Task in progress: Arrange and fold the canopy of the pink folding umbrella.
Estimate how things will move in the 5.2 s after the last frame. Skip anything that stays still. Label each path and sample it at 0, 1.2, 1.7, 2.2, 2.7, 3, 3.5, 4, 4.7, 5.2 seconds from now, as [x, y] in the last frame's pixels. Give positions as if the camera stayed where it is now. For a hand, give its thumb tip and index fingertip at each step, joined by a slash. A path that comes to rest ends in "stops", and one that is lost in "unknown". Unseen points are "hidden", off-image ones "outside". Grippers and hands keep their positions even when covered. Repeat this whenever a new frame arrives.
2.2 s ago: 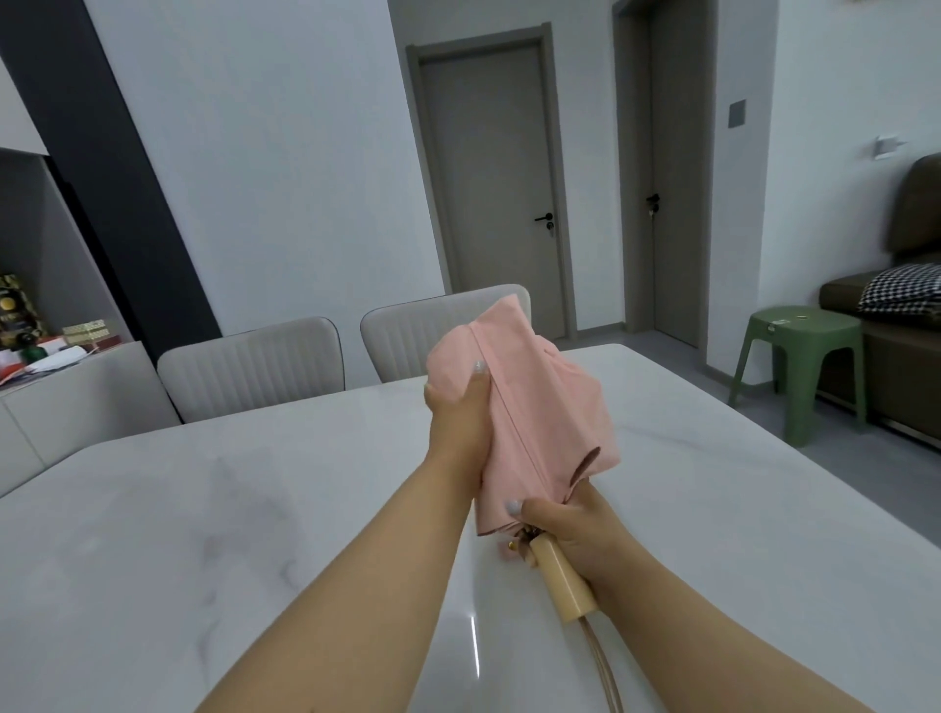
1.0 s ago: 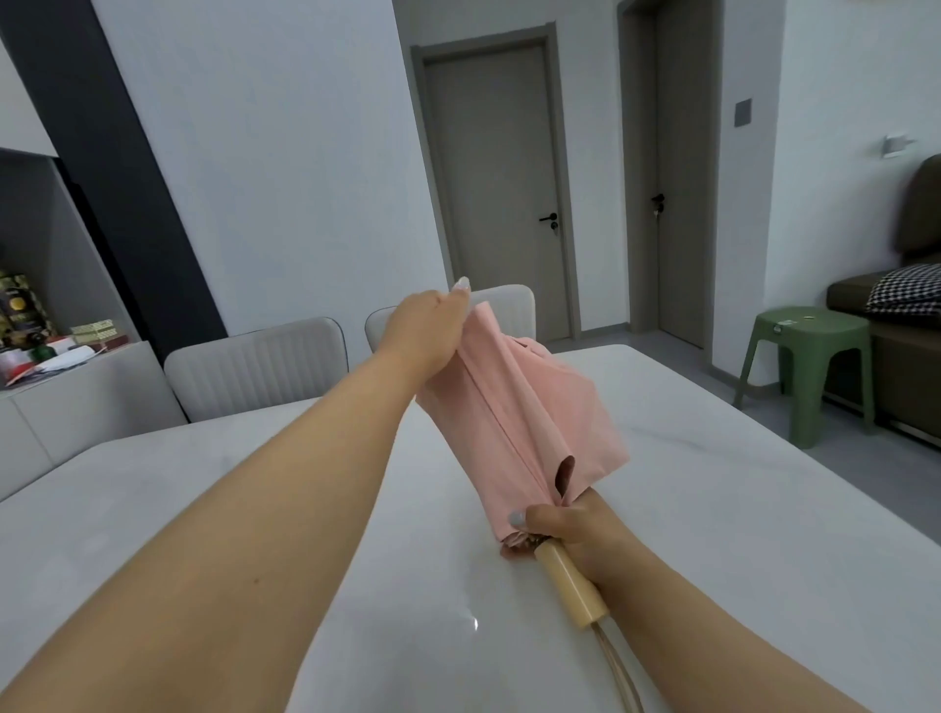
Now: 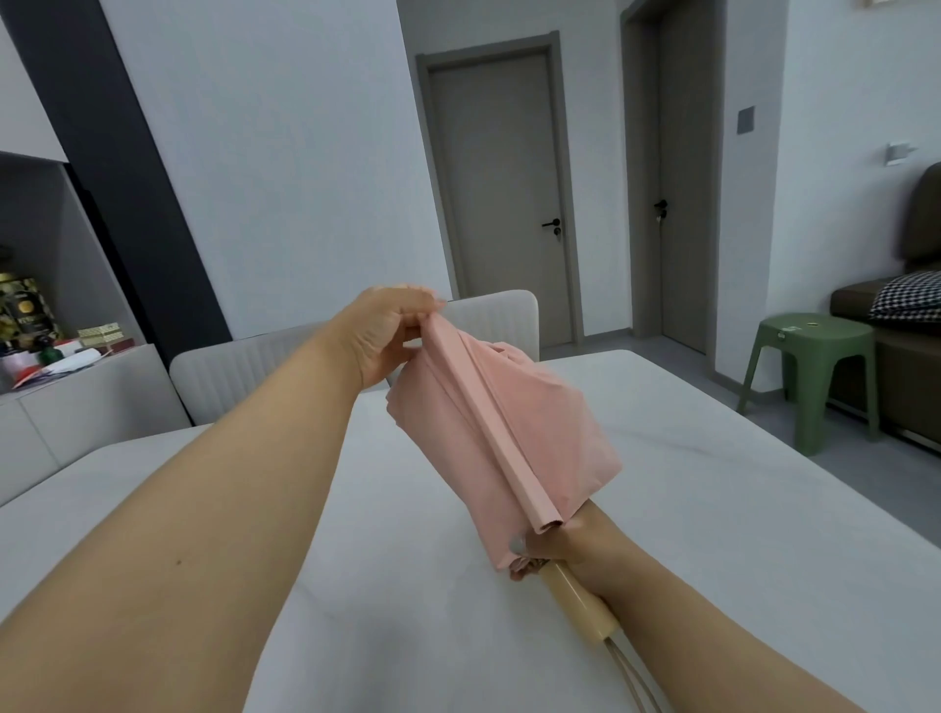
pink folding umbrella: [509, 462] [526, 467] [531, 469] [521, 472] [516, 473] [518, 472] [528, 467] [522, 463] [512, 462] [506, 469]
left hand: [445, 308]/[437, 305] [422, 387]/[430, 384] [490, 380]/[481, 350] [472, 399]/[463, 413] [466, 401]/[488, 433] [463, 396]/[495, 418] [447, 386]/[438, 405] [456, 301]/[441, 337] [452, 296]/[434, 322] [446, 327]/[453, 313]
right hand: [514, 551]/[505, 530] [536, 496]/[500, 490] [511, 517]/[511, 499] [502, 526]/[507, 490] [501, 531]/[488, 510] [503, 536]/[494, 524] [512, 532]/[514, 517] [512, 543]/[506, 514] [513, 547]/[511, 523] [507, 558]/[508, 537]

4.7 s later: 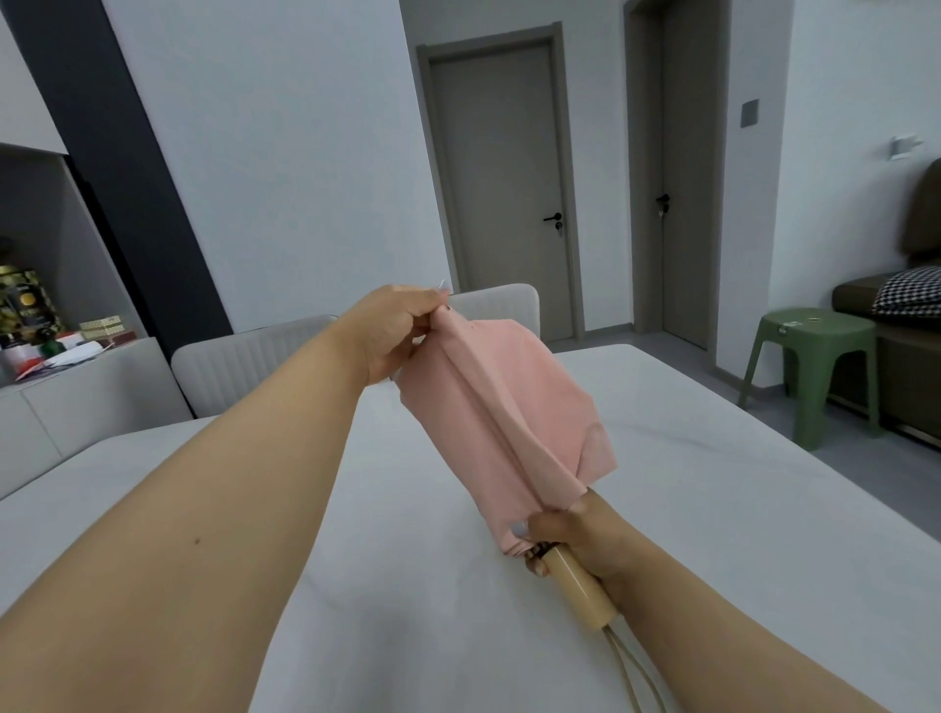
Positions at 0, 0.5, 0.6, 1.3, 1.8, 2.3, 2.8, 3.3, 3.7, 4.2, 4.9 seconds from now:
pink folding umbrella: [513, 453] [507, 461] [508, 459] [535, 457] [535, 461] [534, 452] [527, 454] [530, 452] [515, 462] [512, 464] [520, 456]
left hand: [454, 288]/[436, 314] [448, 319]/[455, 305] [441, 317]/[450, 300] [502, 408]/[507, 481] [501, 496]/[497, 487] [450, 366]/[435, 397] [419, 363]/[418, 379] [487, 370]/[441, 357] [462, 356]/[482, 395] [441, 366]/[496, 381] [436, 357]/[443, 380]
right hand: [513, 537]/[511, 514] [507, 547]/[508, 528] [509, 546]/[507, 526] [514, 520]/[514, 490] [518, 480]/[507, 497] [511, 507]/[521, 478] [508, 513]/[514, 492] [512, 512]/[514, 494] [499, 526]/[507, 498] [496, 551]/[486, 498] [515, 528]/[511, 473]

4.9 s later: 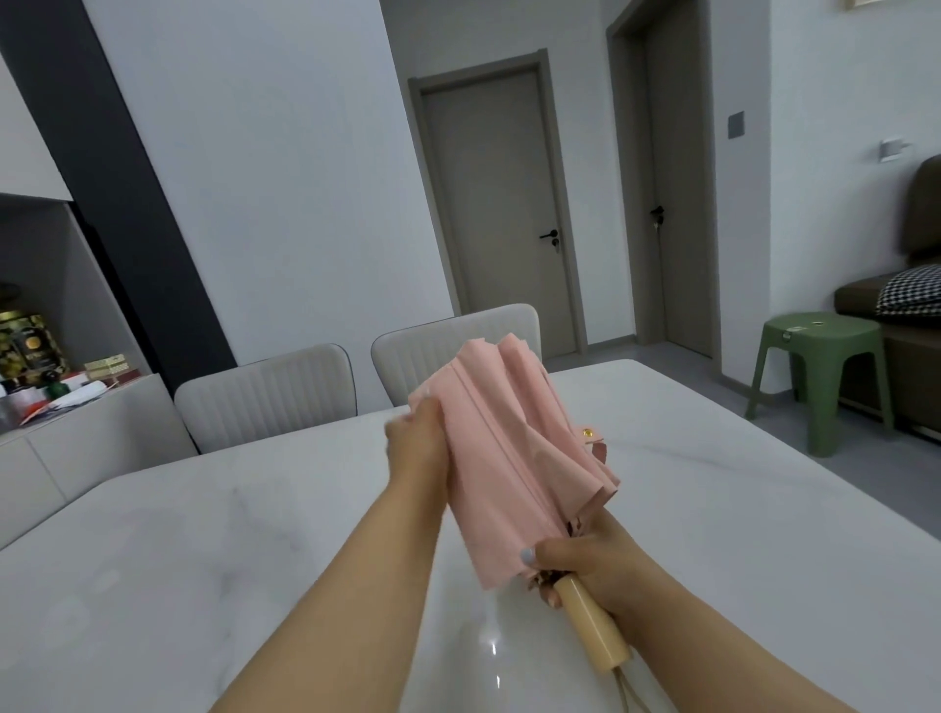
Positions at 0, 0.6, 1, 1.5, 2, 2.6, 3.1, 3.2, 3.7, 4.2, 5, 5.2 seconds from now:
pink folding umbrella: [523, 485] [510, 492] [508, 493] [505, 496] [512, 493] [536, 490] [552, 481] [551, 481] [561, 475] [556, 471] [542, 478] [543, 479]
left hand: [434, 387]/[443, 409] [452, 330]/[429, 356] [455, 337]/[438, 365] [456, 344]/[449, 359] [441, 329]/[438, 339] [498, 504]/[502, 468] [505, 493]/[519, 468] [517, 495]/[525, 477] [500, 519]/[504, 497] [482, 498]/[482, 500] [415, 376]/[406, 358] [499, 393]/[486, 362]
right hand: [521, 564]/[516, 504] [521, 574]/[513, 527] [519, 574]/[511, 517] [523, 579]/[517, 540] [521, 579]/[520, 521] [521, 552]/[508, 510] [538, 510]/[523, 488] [535, 509]/[527, 486] [580, 463]/[546, 491] [528, 529]/[537, 514] [522, 548]/[522, 520] [529, 552]/[522, 542]

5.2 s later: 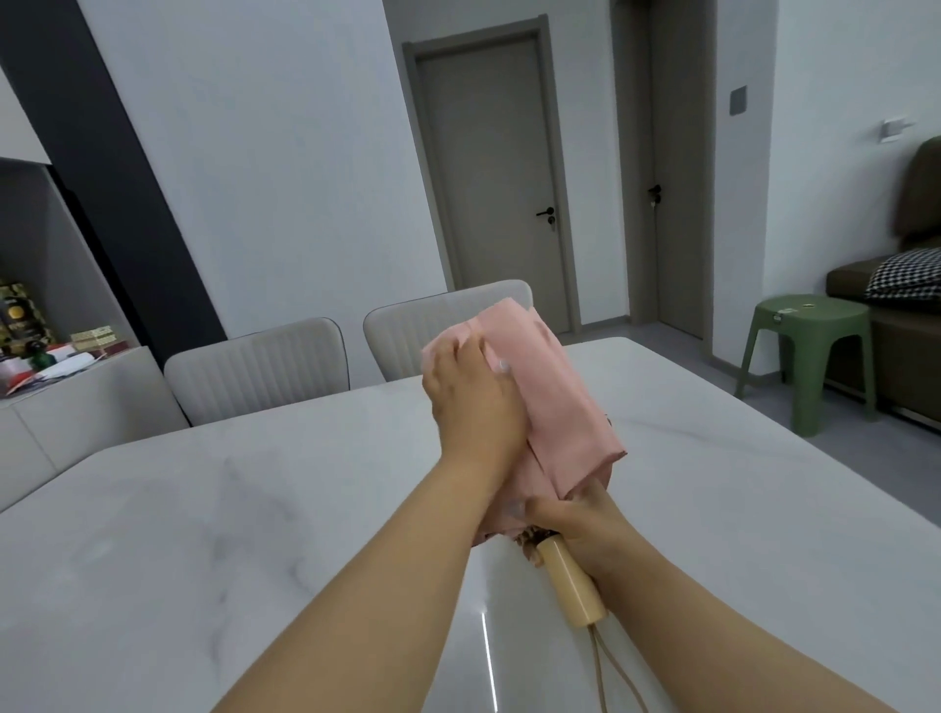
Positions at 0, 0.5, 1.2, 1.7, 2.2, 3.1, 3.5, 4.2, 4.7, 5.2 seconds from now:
pink folding umbrella: [532, 448] [534, 442] [526, 444] [526, 452] [508, 456] [504, 461] [501, 464] [511, 458] stops
left hand: [491, 364]/[478, 334] [484, 357]/[496, 374] [478, 364]/[495, 376] [426, 279]/[426, 300] [454, 314]/[437, 338] [445, 315]/[432, 315] [446, 321]/[430, 322] [448, 312]/[450, 297] [446, 305]/[458, 294] [442, 310]/[453, 306]
right hand: [517, 517]/[510, 508] [521, 509]/[516, 502] [516, 514]/[493, 490] [511, 523]/[514, 492] [514, 542]/[506, 502] [511, 548]/[507, 509] [518, 551]/[523, 518] [518, 534]/[514, 498] stops

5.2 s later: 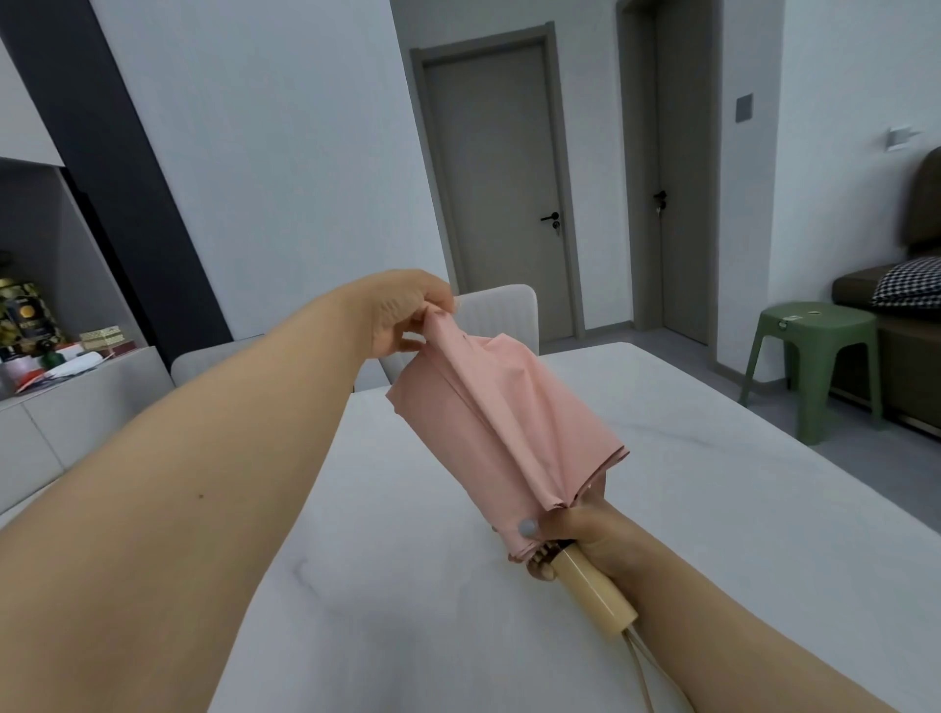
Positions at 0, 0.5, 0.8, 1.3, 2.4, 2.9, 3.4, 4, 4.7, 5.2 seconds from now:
pink folding umbrella: [513, 462] [513, 461] [524, 464] [535, 461] [523, 463] [530, 461] [513, 469] [502, 474] stops
left hand: [448, 314]/[460, 310] [431, 305]/[434, 303] [459, 358]/[471, 358] [455, 426]/[448, 374] [470, 385]/[474, 387] [425, 339]/[400, 337] [454, 299]/[450, 344] [462, 320]/[453, 332] [436, 302]/[411, 312] [436, 312]/[418, 343]
right hand: [520, 544]/[513, 502] [517, 544]/[507, 502] [507, 534]/[507, 507] [518, 506]/[514, 500] [505, 535]/[500, 491] [511, 534]/[504, 486] [503, 551]/[499, 517] [508, 559]/[494, 532] [512, 565]/[489, 527] [510, 564]/[492, 525]

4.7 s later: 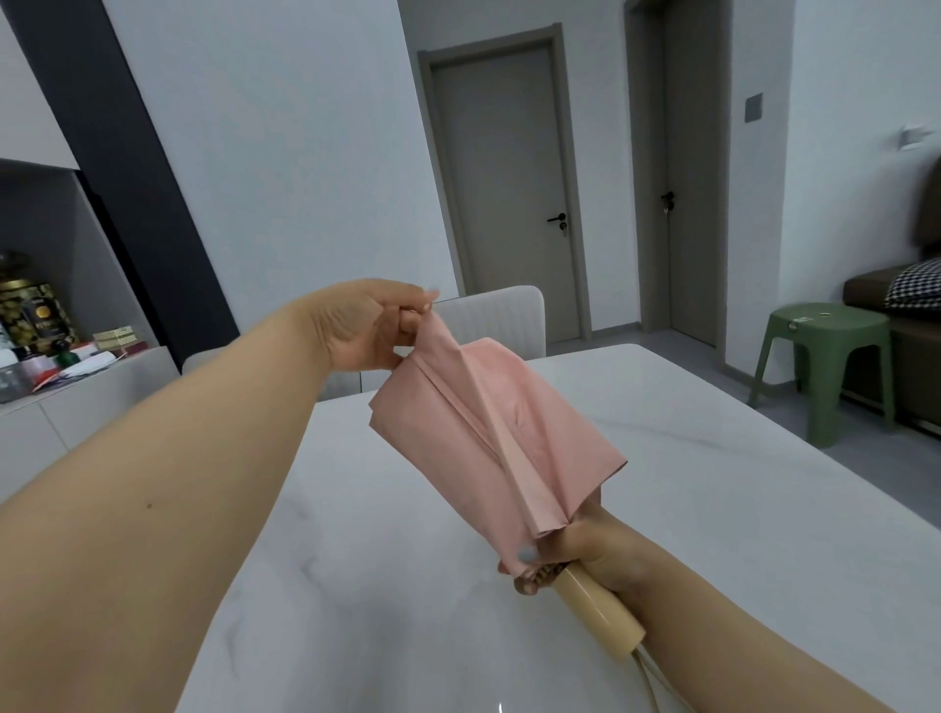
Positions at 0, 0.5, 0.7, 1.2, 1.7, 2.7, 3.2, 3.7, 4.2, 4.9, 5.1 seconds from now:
pink folding umbrella: [507, 473] [507, 476] [507, 477] [505, 478] [528, 463] [533, 465] [536, 465] [526, 469] [535, 455] [528, 459] [519, 464]
left hand: [445, 303]/[420, 313] [445, 313]/[427, 344] [457, 327]/[429, 349] [445, 349]/[438, 359] [424, 366]/[419, 342] [425, 370]/[415, 386] [500, 380]/[495, 375] [491, 382]/[500, 406] [487, 376]/[518, 394] [454, 281]/[446, 334] [458, 276]/[441, 330]
right hand: [520, 565]/[498, 527] [519, 564]/[500, 524] [516, 564]/[497, 525] [503, 571]/[494, 524] [577, 492]/[509, 498] [506, 516]/[510, 497] [503, 525]/[502, 525] [501, 529]/[499, 495] [514, 530]/[504, 500] [518, 541]/[527, 511] [511, 549]/[514, 530]

